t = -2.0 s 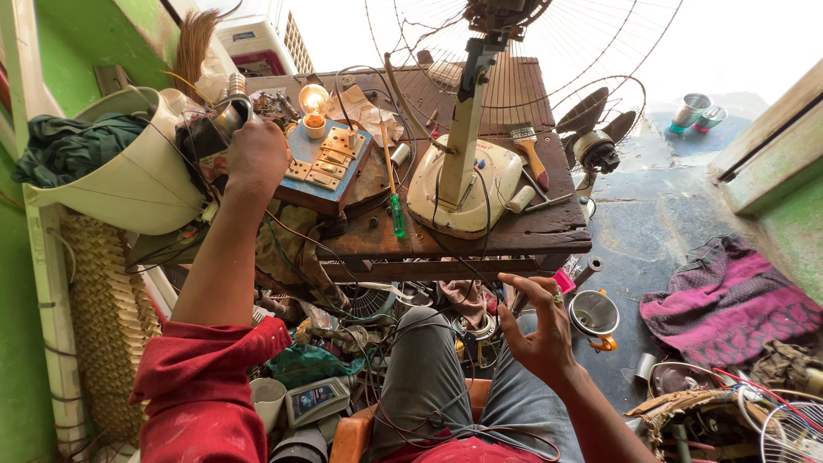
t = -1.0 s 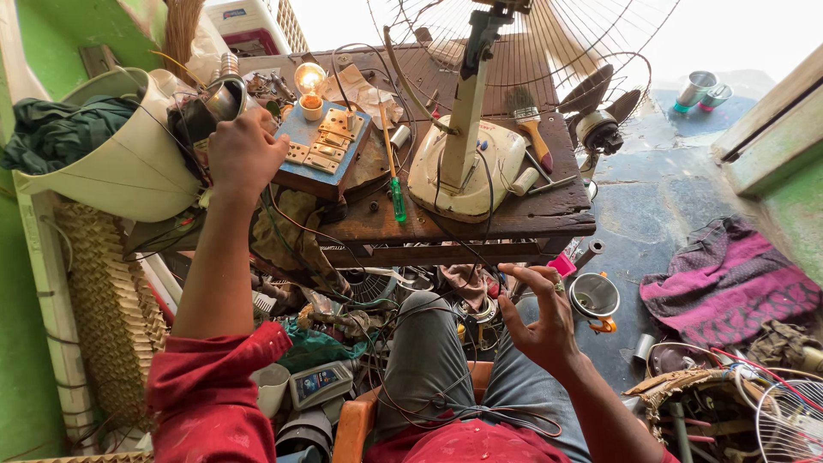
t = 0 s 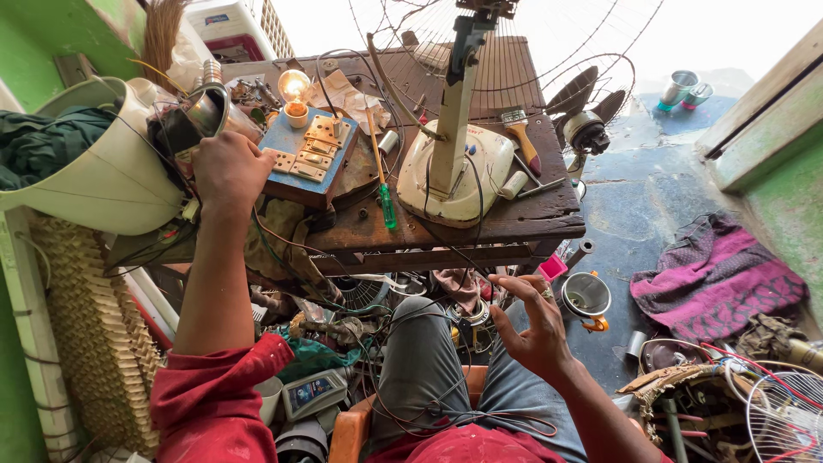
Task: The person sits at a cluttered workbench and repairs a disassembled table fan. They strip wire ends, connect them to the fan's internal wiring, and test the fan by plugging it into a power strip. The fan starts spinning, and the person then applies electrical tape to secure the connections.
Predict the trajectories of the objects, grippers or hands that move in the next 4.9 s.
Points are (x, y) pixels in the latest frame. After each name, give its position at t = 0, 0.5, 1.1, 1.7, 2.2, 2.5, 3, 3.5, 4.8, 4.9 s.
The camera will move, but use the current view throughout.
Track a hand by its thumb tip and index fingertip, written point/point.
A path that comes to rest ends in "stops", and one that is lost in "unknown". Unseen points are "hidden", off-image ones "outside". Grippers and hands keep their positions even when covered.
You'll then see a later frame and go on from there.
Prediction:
thin black power cord: (486, 275) (488, 275) (486, 275) (489, 276) (491, 275) (491, 275) (470, 283) (467, 318) (483, 286) (485, 267)
left hand: (274, 154)/(258, 156) (267, 154)/(254, 158) (267, 149)/(254, 150) (269, 153)/(254, 155) (272, 152)/(258, 154) (267, 145)/(252, 148) (413, 292)/(419, 287) (450, 326)/(455, 318) (440, 301)/(432, 289) (429, 287)/(421, 277)
right hand: (493, 310)/(501, 278) (496, 309)/(504, 278) (497, 307)/(505, 278) (501, 305)/(510, 275) (505, 304)/(514, 276) (506, 304)/(515, 276) (481, 318)/(498, 280) (481, 320)/(479, 310) (474, 288)/(486, 291) (474, 237)/(485, 230)

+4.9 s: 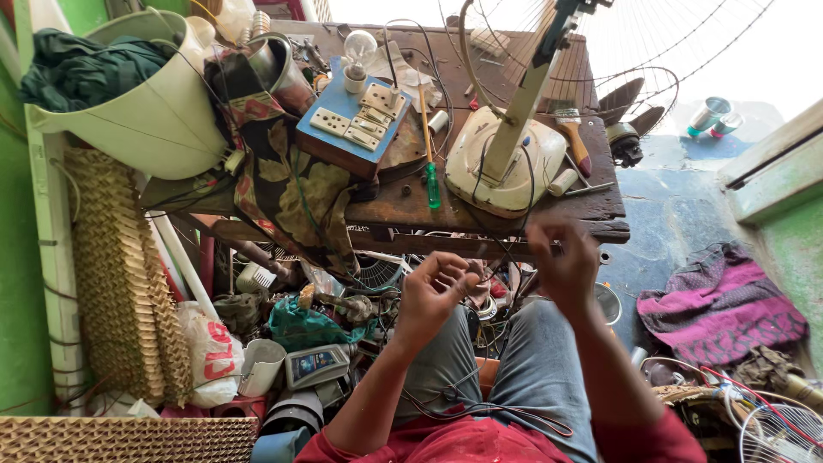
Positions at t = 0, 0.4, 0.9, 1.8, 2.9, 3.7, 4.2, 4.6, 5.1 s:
cream table fan: (522, 103) (524, 84) (582, 74) (552, 75) (637, 85) stops
red electrical tape roll: hidden hidden (459, 155) (433, 173) (530, 291) (533, 294) (533, 283) (535, 278) (540, 277)
left hand: (477, 278)/(467, 267) (464, 240)/(455, 221) (456, 203)/(454, 184) (456, 160)/(446, 151) (542, 302)/(533, 270) (560, 330)/(544, 272) (556, 316)/(541, 258) (555, 319)/(543, 248) (566, 302)/(550, 252)
right hand: (529, 234)/(539, 229) (489, 108)/(534, 93) (566, 106)/(614, 54) (519, 141)/(556, 96) (534, 314)/(542, 297) (552, 309)/(560, 297) (562, 302)/(569, 292) (555, 291)/(564, 280) (576, 279)/(573, 272)

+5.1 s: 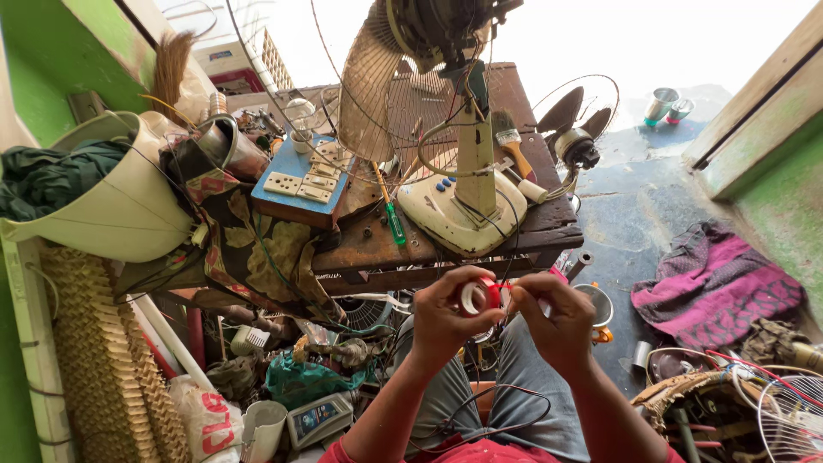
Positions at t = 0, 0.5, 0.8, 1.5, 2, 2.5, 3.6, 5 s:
red electrical tape roll: (482, 297) (513, 255) (569, 177) (579, 9) (572, 20) outside (539, 26) (522, 40)
left hand: (508, 317)/(488, 272) (519, 296)/(510, 224) (461, 103)/(450, 83) (527, 56)/(529, 40) (517, 53)/(523, 35) (516, 51)/(519, 43) (519, 59)/(518, 53) (495, 64)/(498, 32)
right hand: (516, 293)/(513, 287) (530, 273)/(522, 265) (572, 190)/(570, 185) (550, 37)/(570, 24) (536, 40)/(558, 32) (551, 41)/(555, 9) (539, 69)/(577, 3) (514, 71)/(545, 32)

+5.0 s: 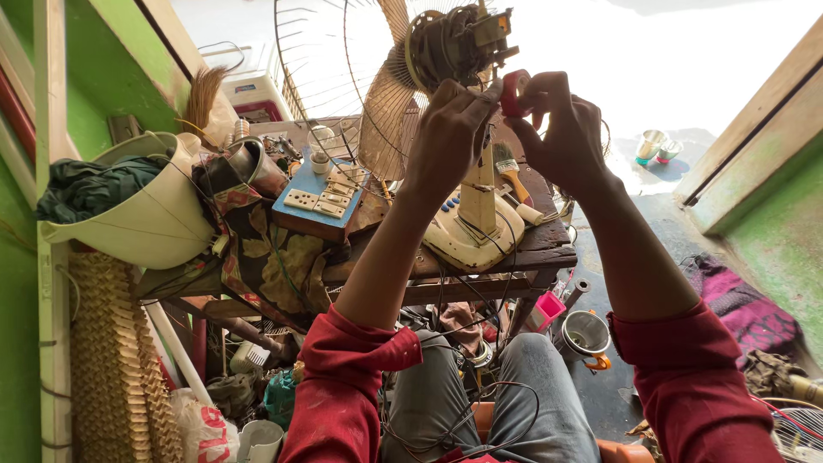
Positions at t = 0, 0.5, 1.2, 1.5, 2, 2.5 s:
red electrical tape roll: (514, 94) (516, 100) (513, 118) (502, 117) (434, 307) (531, 131)
left hand: (492, 112)/(494, 87) (497, 110)/(500, 104) (490, 110)/(496, 93) (489, 104)/(489, 85) (484, 70)/(480, 67) (455, 74)/(449, 76)
right hand: (509, 119)/(533, 88) (532, 121)/(559, 67) (497, 115)/(518, 79) (488, 105)/(503, 116) (463, 226)/(461, 234) (535, 121)/(536, 147)

